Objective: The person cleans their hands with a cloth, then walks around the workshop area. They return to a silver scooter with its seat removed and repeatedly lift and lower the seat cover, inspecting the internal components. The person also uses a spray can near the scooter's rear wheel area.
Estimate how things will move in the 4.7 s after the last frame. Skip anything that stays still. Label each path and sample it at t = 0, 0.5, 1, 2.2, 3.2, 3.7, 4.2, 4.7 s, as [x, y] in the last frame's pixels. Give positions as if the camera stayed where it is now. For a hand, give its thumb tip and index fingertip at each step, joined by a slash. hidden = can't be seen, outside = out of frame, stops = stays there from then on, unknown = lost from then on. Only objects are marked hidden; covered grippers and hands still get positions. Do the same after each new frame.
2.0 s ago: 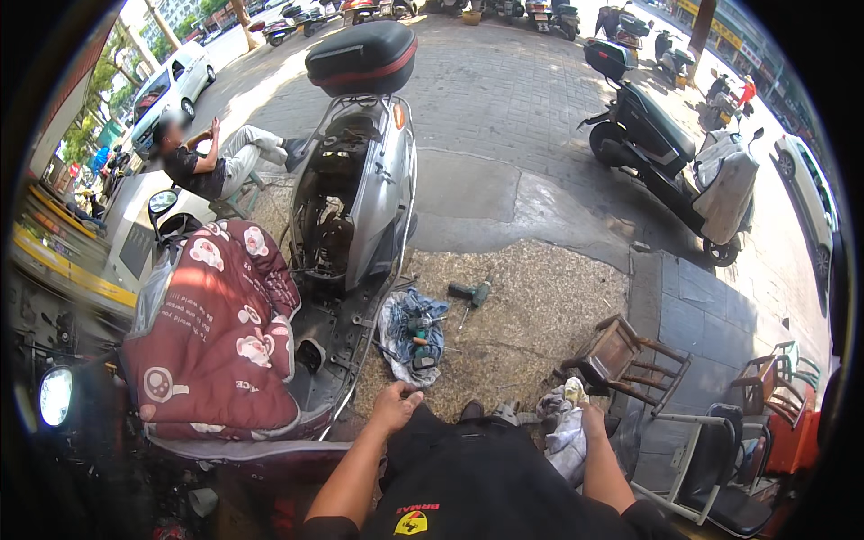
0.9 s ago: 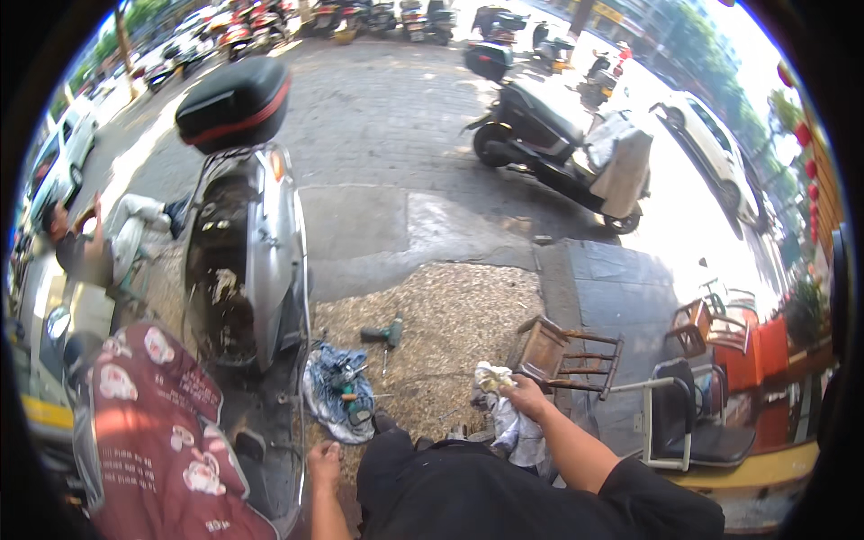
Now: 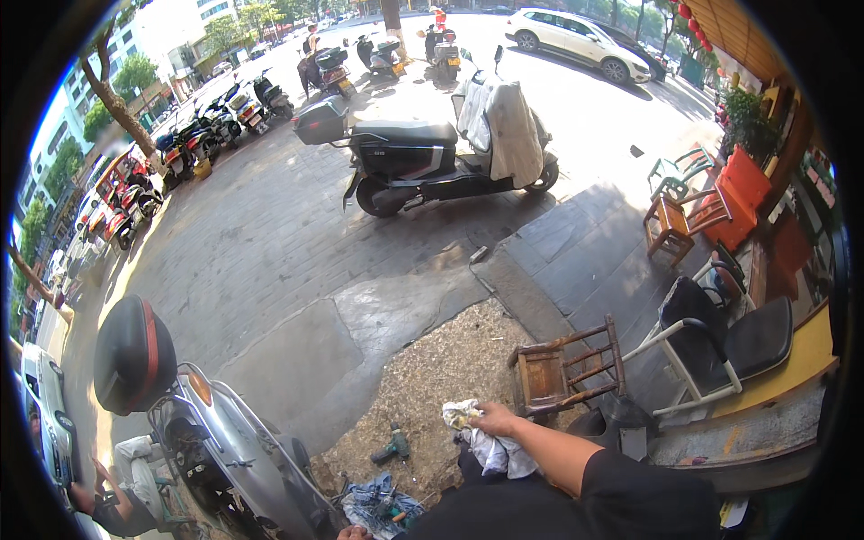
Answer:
white cleaning cloth: [487, 440] [511, 380] [539, 342] [500, 238] [352, 256] [353, 199] [332, 218] [349, 221]
left hand: [356, 527]/[356, 523] [362, 451]/[366, 455] [365, 326]/[367, 332] [374, 259]/[372, 270] [372, 261]/[368, 252] [326, 168]/[338, 171] [324, 211]/[305, 224] [336, 205]/[335, 201]
right hand: [467, 422]/[474, 408] [502, 356]/[511, 349] [540, 313]/[551, 314] [491, 216]/[499, 221] [361, 219]/[346, 212] [349, 164]/[337, 165] [349, 164]/[330, 160] [362, 183]/[336, 183]

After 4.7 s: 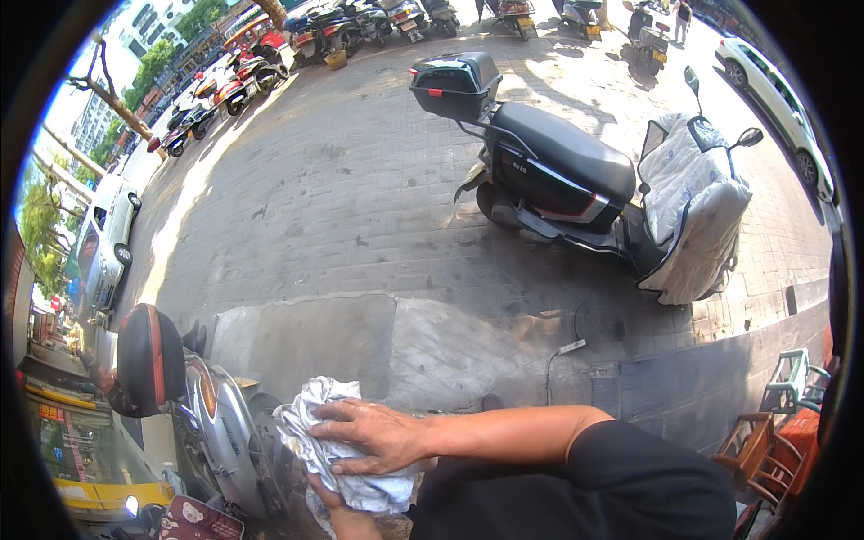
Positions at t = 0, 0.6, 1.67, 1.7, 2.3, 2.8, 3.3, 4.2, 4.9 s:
white cleaning cloth: [337, 445] [373, 400] [445, 523] [446, 523] outside outside stops
left hand: [302, 471]/[322, 421] [326, 449]/[318, 442] outside outside outside outside outside [306, 469]/[309, 469] [331, 490]/[333, 493]
right hand: [342, 468]/[313, 429] [352, 466]/[324, 441] [335, 477]/[327, 472] [333, 478]/[325, 473] [344, 516]/[337, 514] [353, 525]/[345, 518] [346, 516]/[340, 507] [463, 452]/[473, 443] [420, 399]/[429, 393]

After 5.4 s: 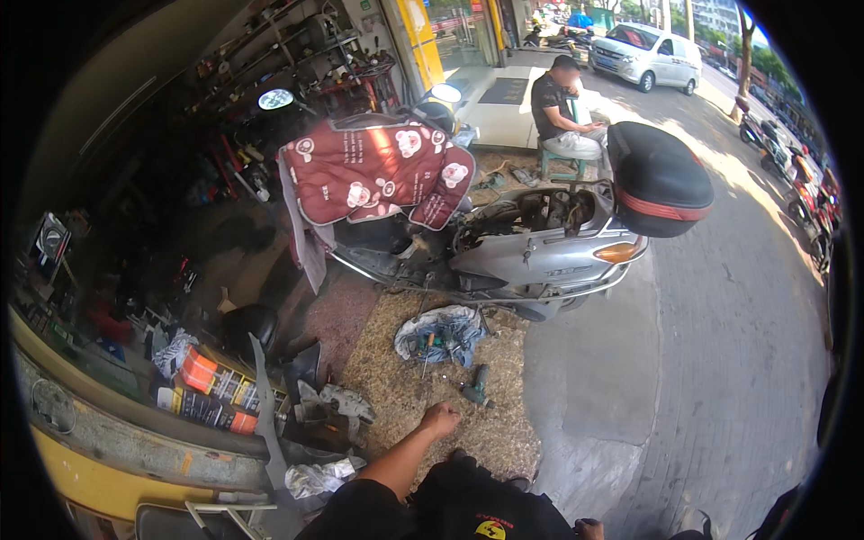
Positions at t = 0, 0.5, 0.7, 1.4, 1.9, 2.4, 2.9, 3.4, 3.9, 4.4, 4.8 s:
left hand: [457, 414]/[453, 417] [395, 460]/[395, 465] [391, 452]/[388, 455] [384, 434]/[383, 441] [381, 440]/[383, 441] [384, 442]/[386, 448] [379, 433]/[382, 442] [375, 431]/[376, 436] [382, 403]/[383, 410] [535, 371]/[528, 380] [585, 388]/[575, 394]
right hand: [575, 521]/[574, 518] [586, 466]/[587, 466] [563, 466]/[564, 466] [557, 456]/[556, 458] [553, 455]/[553, 456] [550, 458]/[550, 460] [547, 457]/[547, 458] [533, 461]/[538, 463] [529, 470]/[534, 474] [582, 503]/[578, 508] [590, 536]/[585, 539]

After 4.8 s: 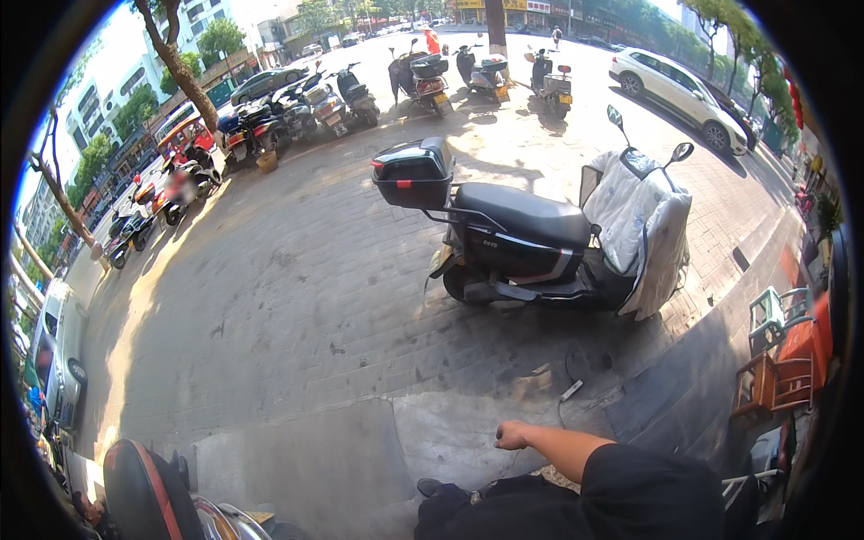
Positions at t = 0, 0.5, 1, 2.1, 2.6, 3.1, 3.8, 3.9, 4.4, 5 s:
left hand: [363, 535]/outside [310, 455]/[313, 460] [308, 415]/[314, 421] [289, 280]/[292, 285] [318, 176]/[318, 179] [356, 163]/[355, 166] [412, 109]/[412, 112] [417, 108]/[417, 111] [442, 109]/[442, 111] [481, 93]/[480, 95]
right hand: [496, 447]/[500, 442] [475, 401]/[481, 402] [411, 319]/[418, 322] [352, 198]/[358, 201] [400, 189]/[403, 195] [427, 158]/[430, 163] [453, 138]/[454, 142] [459, 134]/[459, 139] [489, 99]/[492, 103] [506, 109]/[506, 113]

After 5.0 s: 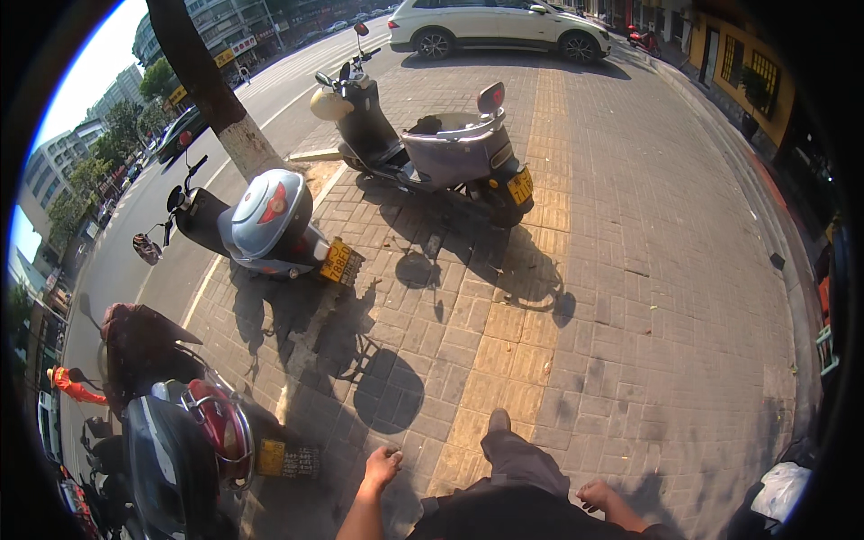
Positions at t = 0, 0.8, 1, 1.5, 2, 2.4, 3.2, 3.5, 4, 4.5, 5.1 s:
left hand: [398, 455]/[396, 454] [350, 272]/[351, 277] [337, 229]/[337, 234] [366, 204]/[366, 210] [373, 215]/[373, 226] [396, 328]/[398, 333] [535, 390]/[534, 390] [538, 413]/[534, 412] [600, 528]/[599, 524] [637, 507]/[632, 505] unknown
right hand: [576, 492]/[579, 493] [526, 279]/[529, 287] [513, 265]/[515, 273] [473, 190]/[476, 197] [479, 194]/[481, 197] [407, 205]/[408, 207] [334, 414]/[334, 415] [349, 483]/[346, 481] [411, 534]/[407, 529] outside outside

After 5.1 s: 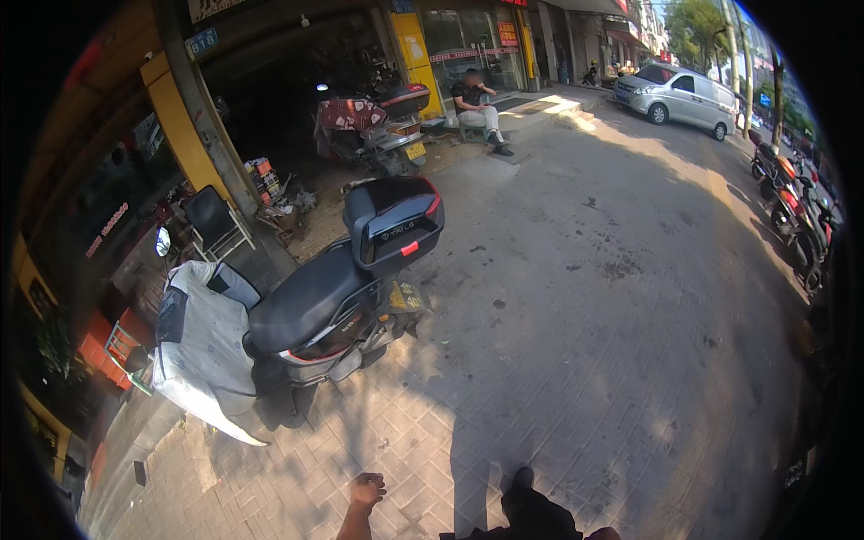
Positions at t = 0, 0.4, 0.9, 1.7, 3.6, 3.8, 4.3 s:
left hand: [380, 477]/[381, 479] [431, 434]/[430, 443] [448, 309]/[448, 316] [441, 282]/[445, 287] [322, 189]/[324, 195] [326, 196]/[332, 199] [311, 201]/[317, 206]
right hand: [586, 534]/[589, 532] [591, 355]/[595, 354] [594, 332]/[595, 340] [488, 198]/[491, 200] [354, 168]/[355, 169] [327, 168]/[327, 170] [330, 166]/[331, 169]

